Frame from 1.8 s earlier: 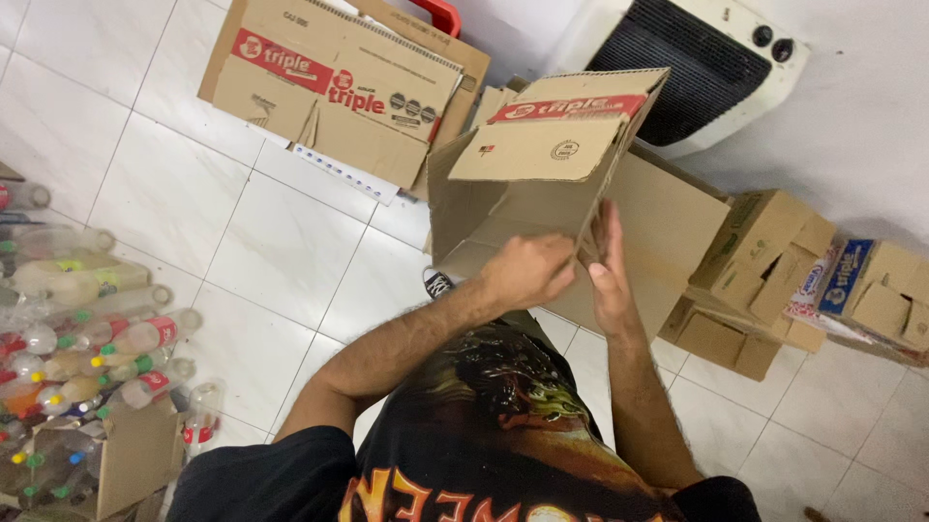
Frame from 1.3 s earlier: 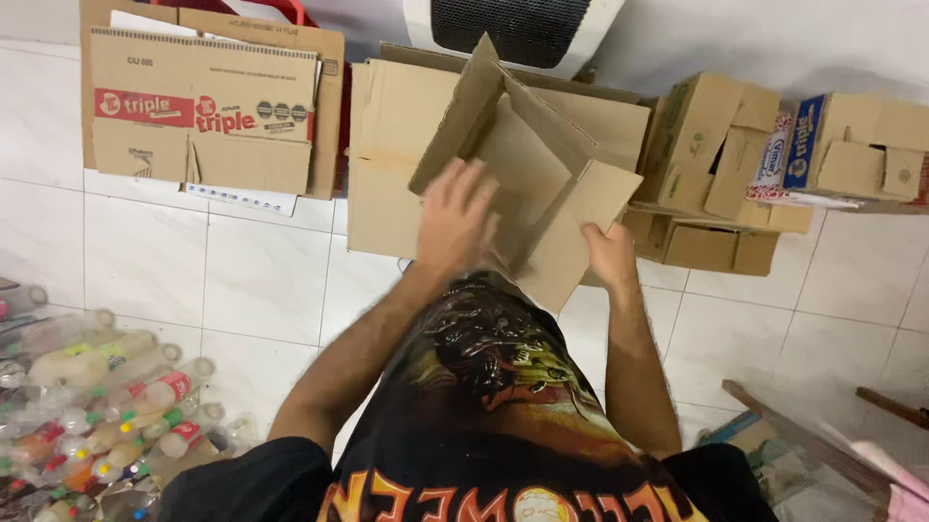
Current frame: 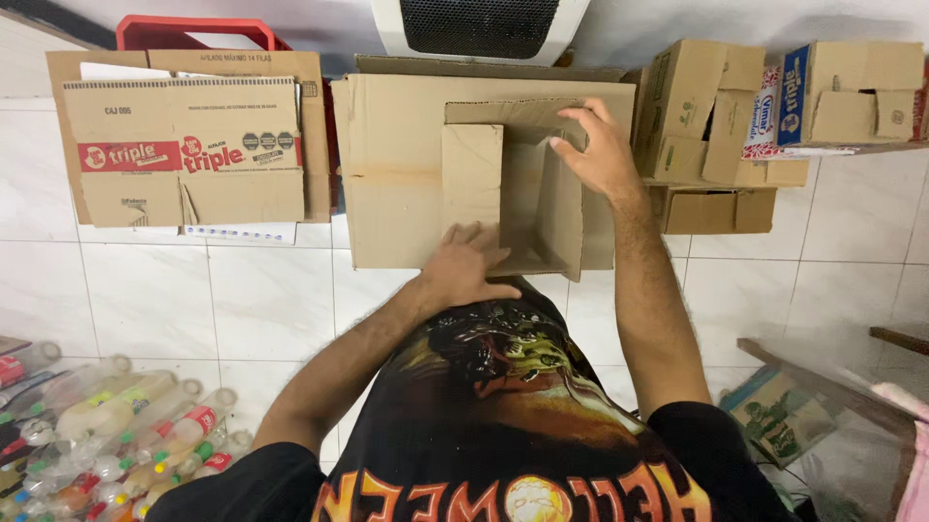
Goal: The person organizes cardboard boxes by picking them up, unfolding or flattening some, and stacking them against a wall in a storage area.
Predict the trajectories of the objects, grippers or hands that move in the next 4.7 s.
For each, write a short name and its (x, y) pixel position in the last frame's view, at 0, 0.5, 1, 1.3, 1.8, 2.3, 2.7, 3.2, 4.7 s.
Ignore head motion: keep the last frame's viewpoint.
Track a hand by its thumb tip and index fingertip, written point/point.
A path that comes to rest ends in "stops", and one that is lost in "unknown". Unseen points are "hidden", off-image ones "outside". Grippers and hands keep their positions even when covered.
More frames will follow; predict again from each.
brown cardboard box with red Triple logo: (515, 186) (495, 198) (488, 202) (489, 205) (510, 141) (487, 191) (487, 187) (491, 183) (483, 196)
left hand: (521, 296)/(507, 255) (487, 199)/(447, 142) (417, 195)/(409, 170) (489, 219)/(452, 167) (408, 196)/(421, 163) (494, 266)/(473, 224) (494, 267)/(473, 256) (486, 204)/(441, 157) (479, 216)/(445, 159)
right hand: (555, 140)/(560, 114) (554, 133)/(540, 143) (537, 180)/(542, 166) (527, 189)/(548, 190) (615, 183)/(589, 152) (494, 222)/(540, 184) (506, 212)/(532, 176) (501, 199)/(503, 199) (522, 188)/(548, 177)

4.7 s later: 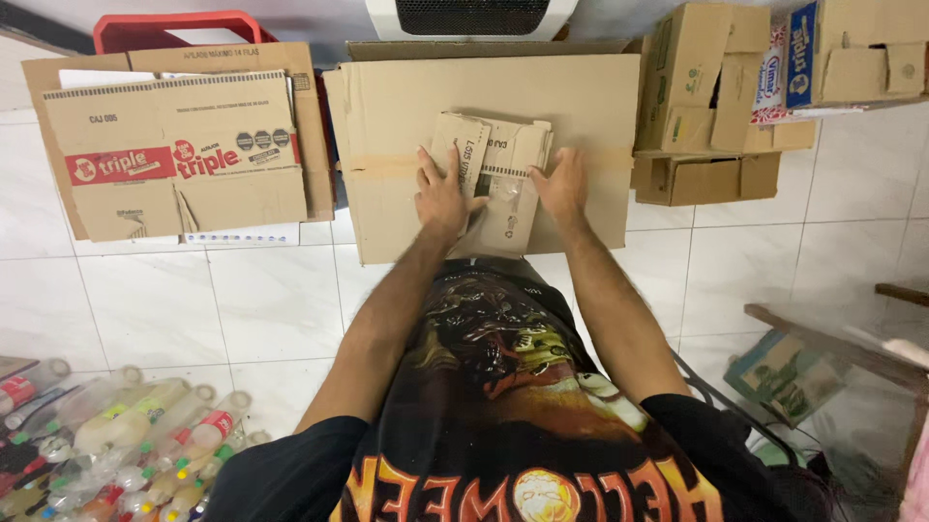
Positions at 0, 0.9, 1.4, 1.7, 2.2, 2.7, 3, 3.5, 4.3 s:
brown cardboard box with red Triple logo: (493, 181) (493, 186) (548, 178) (659, 147) (871, 72) (922, 24) (903, 28) (901, 18) (901, 18)
left hand: (490, 202)/(452, 146) (470, 234)/(446, 200) (528, 231)/(503, 194) (646, 205)/(611, 166) (891, 96)/(795, 84) outside (913, 25)/(871, 8) (874, 67)/(832, 60) (444, 178)/(431, 176)
right hand: (532, 170)/(558, 157) (546, 206)/(560, 195) (586, 234)/(601, 222) (719, 215)/(721, 202) (895, 143)/(894, 144) (912, 64)/(908, 79) (896, 70)/(887, 79) (832, 101)/(829, 96) (511, 164)/(504, 146)

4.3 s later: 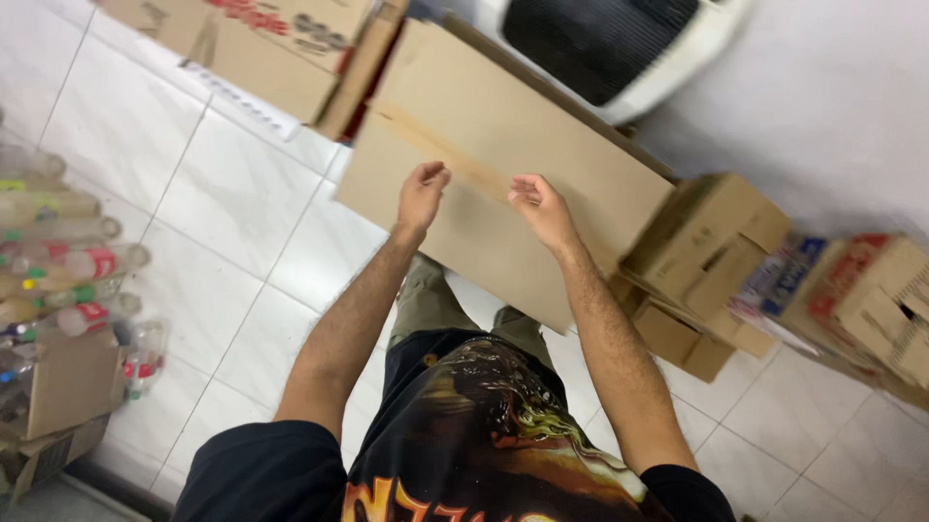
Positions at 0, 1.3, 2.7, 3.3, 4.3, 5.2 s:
brown cardboard box with red Triple logo: (247, 36) (390, 48) (524, 212) (520, 208) (506, 202) (540, 159)
left hand: (449, 171)/(441, 164) (382, 198)/(375, 208) (447, 215)/(430, 216) (497, 241)/(501, 198) (457, 157)/(458, 132) (419, 153)/(459, 141)
right hand: (511, 196)/(516, 179) (343, 132)/(380, 94) (604, 251)/(616, 232) (590, 246)/(604, 230) (579, 170)/(576, 173) (618, 243)/(602, 207)

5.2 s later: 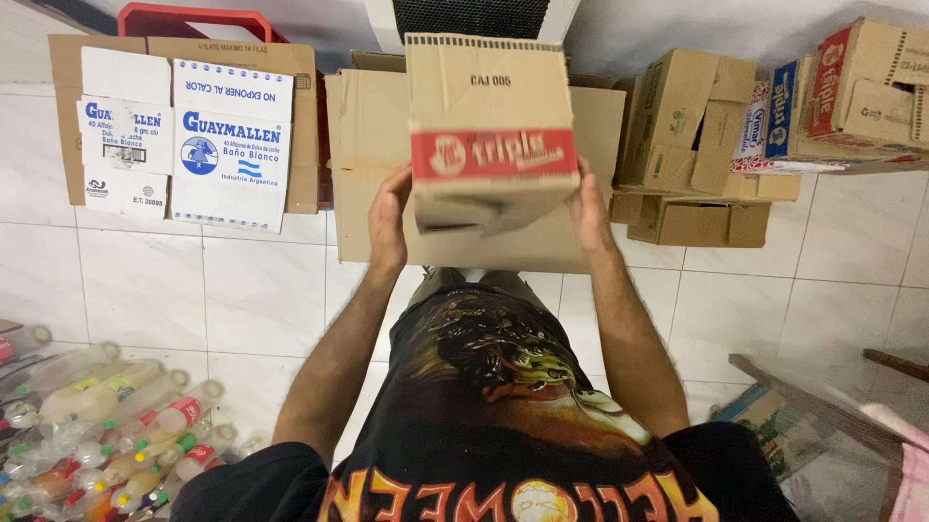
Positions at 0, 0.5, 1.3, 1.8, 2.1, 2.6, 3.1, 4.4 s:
brown cardboard box with red Triple logo: (491, 138) (484, 197) (482, 185) (482, 193) (481, 192) (485, 189) (487, 194) (854, 225)
left hand: (386, 192)/(414, 163) (491, 278)/(474, 223) (474, 203)/(434, 160) (436, 177)/(423, 167) (419, 173)/(413, 164) (473, 180)/(437, 156) (467, 242)/(435, 185) (843, 323)/(780, 270)
right hand: (591, 176)/(564, 151) (513, 225)/(536, 195) (527, 152)/(508, 172) (522, 138)/(511, 153) (527, 158)/(530, 158) (524, 160)/(524, 166) (515, 228)/(542, 232) (843, 311)/(850, 309)

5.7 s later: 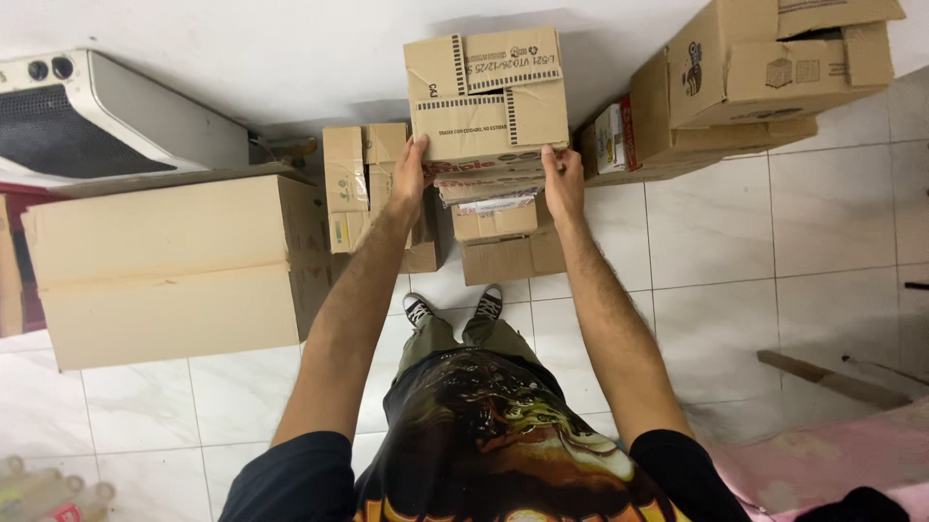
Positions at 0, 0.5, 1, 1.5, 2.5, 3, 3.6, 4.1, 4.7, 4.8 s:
brown cardboard box with red Triple logo: (486, 99) (490, 122) stops
white Guaymallen cardboard box: outside outside outside outside (59, 266) outside (16, 311) (123, 274) (156, 264) (156, 265)
left hand: (427, 135)/(418, 133) (433, 170)/(418, 166) (355, 276)/(361, 268) (209, 398)/(221, 387) (56, 438)/(82, 433) outside outside outside (1, 341)/outside (1, 337)/outside
right hand: (543, 145)/(559, 149) (541, 175)/(571, 149) (368, 263)/(369, 242) (181, 369)/(183, 351) (12, 349)/(42, 348) outside outside outside (20, 304)/(70, 284) (23, 301)/(70, 278)

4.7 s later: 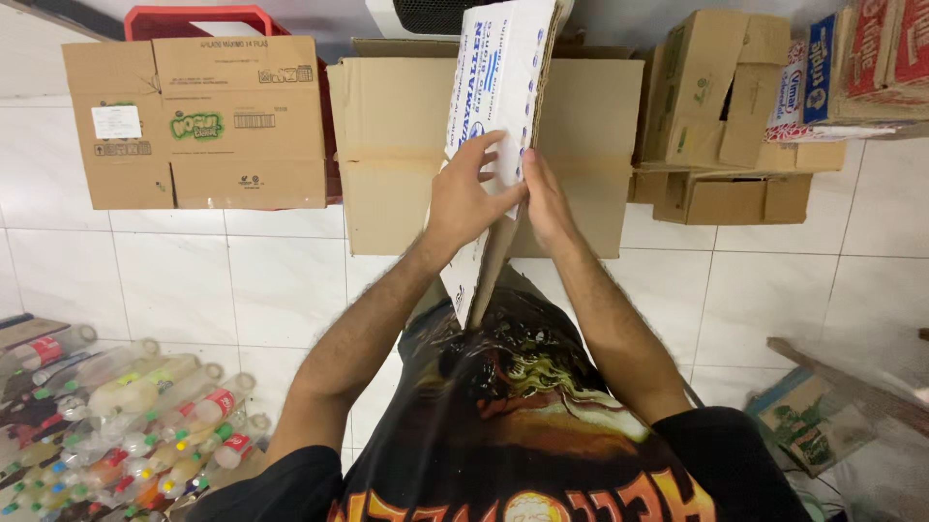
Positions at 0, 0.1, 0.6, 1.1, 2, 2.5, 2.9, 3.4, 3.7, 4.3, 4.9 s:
white Guaymallen cardboard box: (496, 138) (493, 139) (496, 139) (506, 183) (525, 181) (497, 180) (508, 192) (505, 194) (500, 194) (509, 198) (507, 209)
left hand: (527, 188)/(501, 134) (527, 183)/(503, 133) (468, 157)/(465, 145) (421, 223)/(418, 180) (514, 284)/(502, 267) (499, 203)/(456, 148) (487, 193)/(453, 139) (438, 165)/(429, 150) (415, 165)/(418, 153) (497, 209)/(446, 155) (469, 234)/(457, 196)
right hand: (530, 148)/(525, 137) (528, 146)/(523, 131) (542, 144)/(542, 120) (582, 92)/(578, 74) (566, 80)/(559, 72) (553, 104)/(549, 80) (547, 116)/(564, 108) (559, 145)/(566, 159) (556, 149)/(560, 162) (551, 168)/(576, 153) (569, 205)/(567, 188)

